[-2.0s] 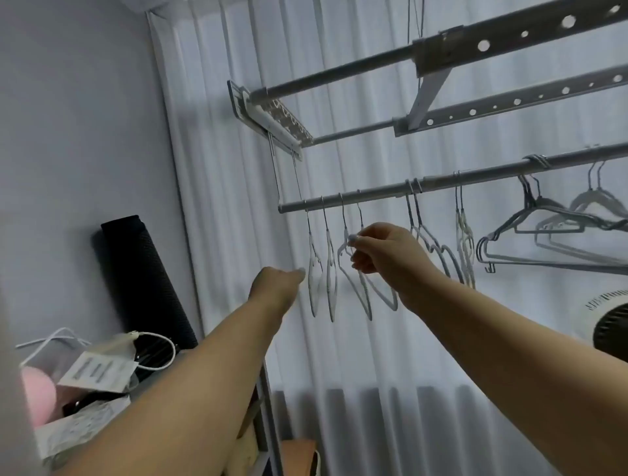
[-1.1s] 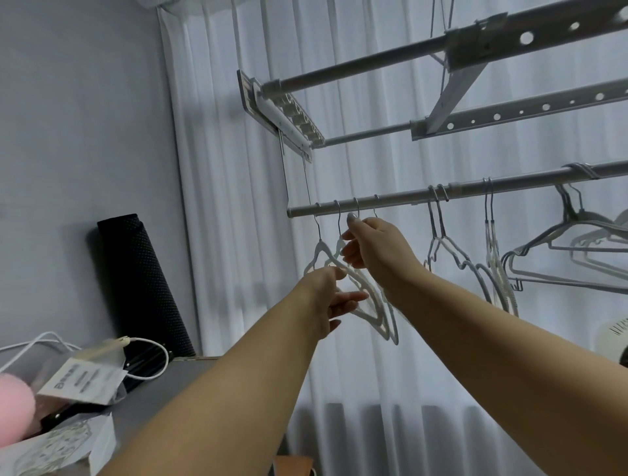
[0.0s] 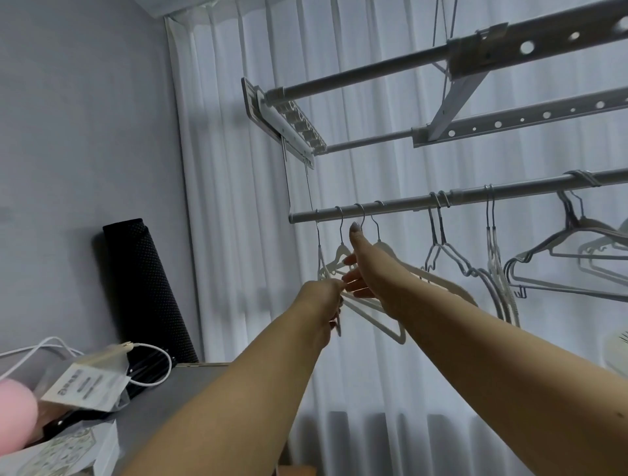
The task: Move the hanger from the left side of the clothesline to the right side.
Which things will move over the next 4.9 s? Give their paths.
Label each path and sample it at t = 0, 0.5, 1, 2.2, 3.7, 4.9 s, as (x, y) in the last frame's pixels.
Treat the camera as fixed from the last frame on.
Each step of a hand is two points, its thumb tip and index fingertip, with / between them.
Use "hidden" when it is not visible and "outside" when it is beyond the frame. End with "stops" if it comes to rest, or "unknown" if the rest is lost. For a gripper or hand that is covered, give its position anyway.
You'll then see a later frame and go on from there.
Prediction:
white plastic hanger: (326, 280) (311, 279) (292, 332) (295, 283) (288, 288) (288, 288)
white plastic hanger: (358, 299) (352, 303) (324, 282) (324, 282) (329, 293) (318, 296)
white plastic hanger: (365, 265) (357, 267) (357, 267) (357, 267) (334, 293) (328, 290)
white plastic hanger: (422, 275) (422, 275) (422, 275) (422, 275) (394, 276) (380, 316)
left hand: (343, 286)/(345, 291) (286, 271)/(289, 278) (249, 242)/(234, 257) (296, 272)/(305, 281) (332, 289)/(327, 266) (317, 243)/(338, 243)
right hand: (350, 224)/(338, 267) (345, 237)/(345, 268) (337, 265)/(342, 288) (302, 257)/(303, 259) (395, 261)/(390, 267) (401, 271)/(406, 299)

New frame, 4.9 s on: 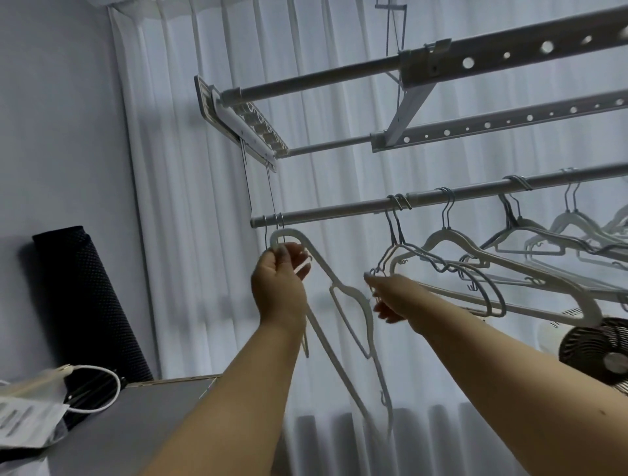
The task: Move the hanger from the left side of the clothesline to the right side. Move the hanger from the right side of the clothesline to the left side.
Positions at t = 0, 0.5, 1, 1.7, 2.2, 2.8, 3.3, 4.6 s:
white plastic hanger: (303, 339) (303, 339) (303, 339) (303, 339) (303, 339) (285, 270) hidden (305, 286)
white plastic hanger: (306, 342) (306, 342) (306, 342) (306, 342) (306, 342) (293, 272) hidden (316, 287)
white plastic hanger: (343, 319) (337, 286) (377, 302) (349, 289) (325, 286) (306, 272) hidden (330, 287)
gray wire hanger: (427, 270) (427, 270) (427, 270) (427, 270) (427, 270) (410, 275) (411, 268) (374, 268)
gray wire hanger: (444, 272) (444, 272) (444, 272) (444, 272) (444, 272) (424, 275) (449, 275) (449, 275)
left hand: (278, 248)/(300, 247) (262, 237)/(256, 218) (342, 260)/(334, 270) (342, 279)/(361, 292) (318, 287)/(332, 298) (274, 295)/(278, 290) (322, 263)/(315, 260) (356, 285)/(346, 305)
right hand: (363, 273)/(368, 300) (367, 275)/(359, 294) (405, 318)/(389, 322) (335, 263)/(333, 264) (313, 265)/(317, 279) (381, 243)/(381, 243) (434, 255)/(430, 249) (375, 260)/(365, 258)

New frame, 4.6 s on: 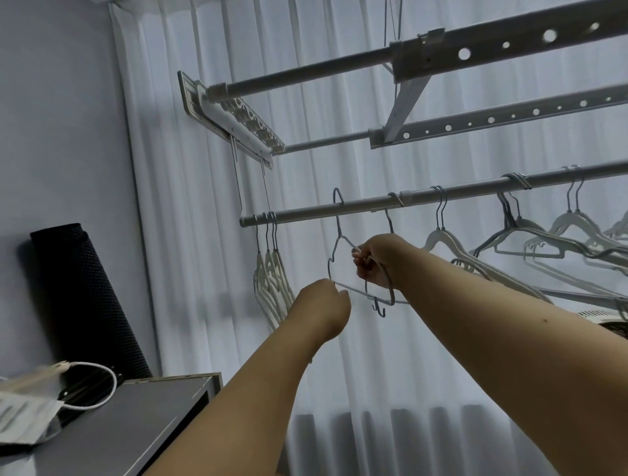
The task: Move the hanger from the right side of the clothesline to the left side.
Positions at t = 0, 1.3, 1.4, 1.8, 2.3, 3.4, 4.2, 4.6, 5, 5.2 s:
gray wire hanger: (361, 270) (328, 291) (323, 302) (329, 302) (359, 299) (335, 292) (297, 280) (304, 276) stops
gray wire hanger: (407, 280) (407, 280) (407, 280) (407, 280) (407, 280) (407, 280) (386, 294) (390, 281) (385, 277) (393, 290)
left hand: (340, 288)/(330, 308) (249, 226)/(263, 245) (244, 219)/(251, 236) (200, 195)/(207, 216) (276, 243)/(277, 247) (303, 276)/(309, 278) (332, 249)/(335, 250) (369, 265)/(371, 279) (358, 273)/(363, 292) (358, 276)/(362, 286)
right hand: (363, 262)/(352, 259) (366, 293)/(383, 293) (363, 293)/(386, 279) (361, 268)/(372, 298) (389, 281)/(392, 318) (325, 259)/(313, 263) (395, 254)/(403, 251) (399, 263)/(400, 269) (382, 252)/(383, 255) (379, 268)/(380, 275)

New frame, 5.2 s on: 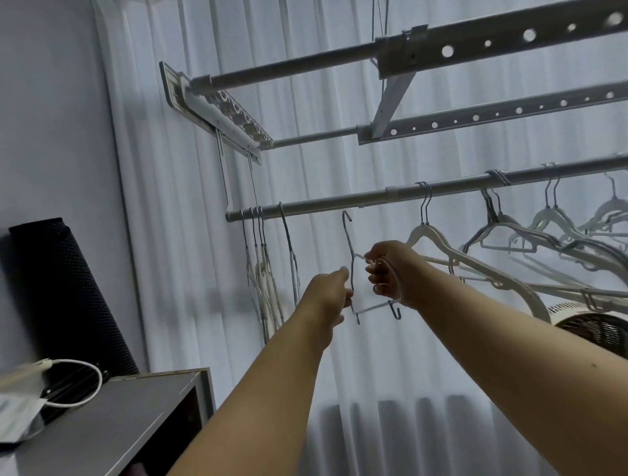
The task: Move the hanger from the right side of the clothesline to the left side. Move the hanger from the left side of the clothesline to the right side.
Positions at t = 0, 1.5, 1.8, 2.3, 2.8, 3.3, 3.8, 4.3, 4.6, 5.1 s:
gray wire hanger: (294, 270) (294, 270) (294, 270) (294, 270) (285, 278) (277, 298) stops
gray wire hanger: (371, 282) (371, 295) (376, 307) (377, 280) (314, 292) (323, 289) stops
pair of white plastic hangers: (466, 270) (466, 270) (466, 270) (466, 270) (466, 270) (447, 278) (472, 275) (478, 282) (478, 283) (472, 306)
gray wire hanger: (530, 255) (530, 255) (530, 255) (530, 255) (530, 255) (530, 255) (530, 255) (521, 258) (512, 249) (532, 258)
left hand: (343, 270)/(347, 280) (315, 233)/(308, 236) (332, 249)/(339, 262) (326, 251)/(331, 265) (287, 238)/(299, 241) (366, 214)/(379, 217) (430, 220)/(447, 228) (454, 220)/(467, 228) (461, 218)/(474, 226) (494, 227)/(491, 244)
right hand: (364, 262)/(365, 269) (425, 283)/(408, 310) (425, 287)/(414, 317) (377, 247)/(369, 234) (322, 264)/(319, 262) (426, 223)/(426, 219) (545, 236)/(535, 219) (529, 255)/(523, 254) (512, 224)/(494, 224) (520, 247)/(497, 245)

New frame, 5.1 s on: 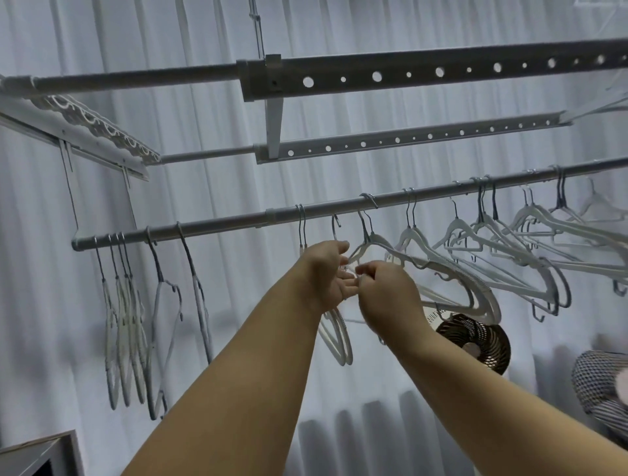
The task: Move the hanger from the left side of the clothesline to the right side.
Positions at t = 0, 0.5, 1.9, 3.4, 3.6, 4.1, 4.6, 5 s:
pair of white plastic hangers: (332, 329) (332, 329) (278, 286) (222, 301) (211, 300) (242, 295) stops
gray wire hanger: (353, 285) (318, 286) (358, 304) (279, 311) (254, 315) (316, 312) (299, 314) (299, 314)
gray wire hanger: (412, 270) (412, 270) (412, 270) (412, 270) (390, 274) (393, 275) (343, 255) (345, 283)
left hand: (349, 250)/(353, 265) (329, 270)/(343, 269) (269, 302)/(276, 301) (243, 313)/(245, 311) (240, 274)/(233, 276) (309, 256)/(305, 236) (319, 257)/(322, 247) (332, 270)/(337, 271)
right hand: (368, 269)/(353, 267) (378, 249)/(363, 268) (413, 304)/(402, 317) (284, 279)/(281, 275) (322, 248)/(325, 239) (397, 257)/(395, 259) (360, 251)/(355, 257) (365, 260)/(358, 264)

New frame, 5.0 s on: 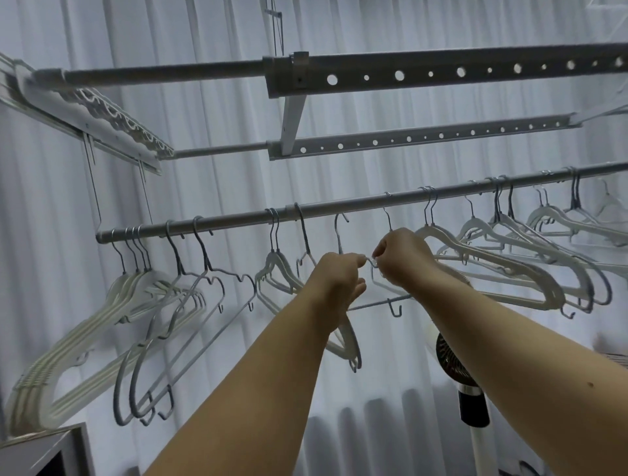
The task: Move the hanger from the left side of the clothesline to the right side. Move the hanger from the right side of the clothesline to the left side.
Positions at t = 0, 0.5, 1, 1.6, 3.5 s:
pair of white plastic hangers: (289, 294) (289, 294) (289, 294) (266, 285) (245, 308)
gray wire hanger: (324, 309) (324, 309) (317, 310) (309, 312) (303, 302)
gray wire hanger: (368, 280) (378, 306) (382, 301) (383, 297) (339, 302)
left hand: (358, 266)/(360, 267) (368, 284)/(387, 282) (352, 259)/(370, 253) (317, 283)/(315, 267) (307, 304)/(300, 276)
right hand: (387, 256)/(380, 261) (364, 253)/(363, 267) (403, 271)/(402, 295) (442, 273)/(424, 292) (335, 263)/(333, 261)

